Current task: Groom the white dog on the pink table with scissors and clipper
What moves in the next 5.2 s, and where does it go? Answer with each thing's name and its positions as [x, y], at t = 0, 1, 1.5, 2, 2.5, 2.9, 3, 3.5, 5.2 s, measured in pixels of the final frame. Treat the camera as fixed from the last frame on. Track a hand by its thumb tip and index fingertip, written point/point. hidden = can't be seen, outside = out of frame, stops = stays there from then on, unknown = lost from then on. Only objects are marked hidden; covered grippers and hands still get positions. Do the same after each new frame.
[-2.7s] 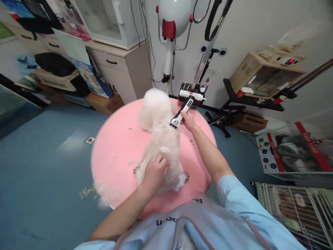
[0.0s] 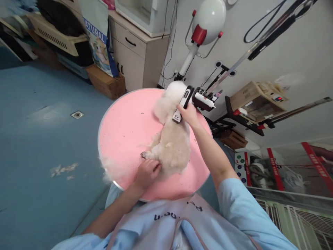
black and white hair clipper: [183, 104] [166, 140] [170, 152] [187, 153] [187, 167] [197, 133] [198, 141] [196, 132] [204, 173]
left hand: [160, 164]/[160, 166] [155, 163]/[155, 164] [149, 156]/[150, 155] [180, 137]/[174, 132] [181, 132]/[175, 128] stops
right hand: [178, 107]/[180, 107] [162, 149]/[166, 146] [166, 163]/[169, 157] [181, 164]/[181, 157] [187, 170]/[183, 161] [195, 136]/[191, 131] [196, 152]/[191, 143] [194, 134]/[191, 128] [185, 173]/[191, 168]

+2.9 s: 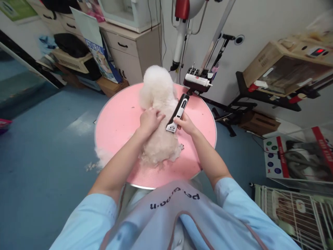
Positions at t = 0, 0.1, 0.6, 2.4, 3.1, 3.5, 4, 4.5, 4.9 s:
black and white hair clipper: [178, 113] [178, 121] [175, 112] [183, 154] [163, 158] [160, 149] [155, 140] [167, 156] [199, 114]
right hand: [172, 116]/[174, 113] [173, 132]/[173, 126] [169, 114]/[171, 109] [164, 156]/[171, 150] [146, 157]/[152, 148] [141, 150]/[150, 140] [145, 149]/[148, 139] [152, 166]/[152, 152] [194, 119]/[193, 114]

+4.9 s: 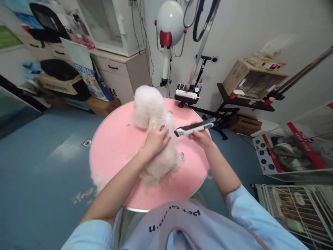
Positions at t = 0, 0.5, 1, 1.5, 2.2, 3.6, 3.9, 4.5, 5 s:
black and white hair clipper: [195, 127] [176, 110] [177, 107] [176, 103] [177, 111] [180, 127] [181, 124] [180, 129] [176, 127]
left hand: [168, 137]/[167, 134] [168, 145]/[167, 146] [168, 146]/[167, 148] [167, 146]/[166, 148] [167, 146]/[167, 148] [168, 122]/[162, 125] [166, 121]/[160, 125] stops
right hand: [192, 132]/[190, 127] [174, 114]/[173, 113] [175, 109]/[174, 109] [175, 108]/[174, 107] [173, 112]/[175, 112] [179, 125]/[178, 127] [179, 123]/[178, 126] [176, 127]/[176, 128] [173, 125]/[173, 123]

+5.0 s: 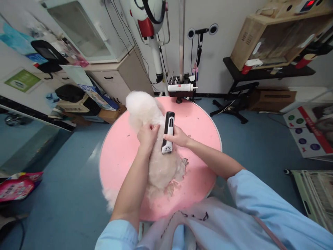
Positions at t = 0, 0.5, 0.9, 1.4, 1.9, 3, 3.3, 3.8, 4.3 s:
black and white hair clipper: [169, 133] [168, 135] [173, 132] [178, 133] [186, 145] [165, 159] [159, 159] [145, 122] [141, 125]
left hand: [158, 125]/[154, 131] [156, 125]/[153, 131] [160, 136]/[155, 132] [154, 132]/[151, 131] [154, 130]/[152, 131] [153, 132]/[152, 132] [153, 136]/[151, 131] [169, 166]/[164, 151] [169, 164]/[167, 150]
right hand: [163, 132]/[165, 128] [163, 141]/[165, 135] [168, 137]/[171, 134] [173, 136]/[177, 136] [179, 152]/[180, 154] [157, 160]/[165, 151] [153, 163]/[158, 153] [142, 125]/[146, 120] unknown

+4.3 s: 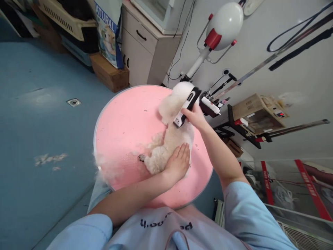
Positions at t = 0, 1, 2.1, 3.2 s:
black and white hair clipper: [190, 117] [180, 117] [178, 142] [203, 166]
left hand: [188, 162]/[189, 150] [187, 162]/[190, 151] [187, 165]/[191, 155] [149, 187]/[153, 186]

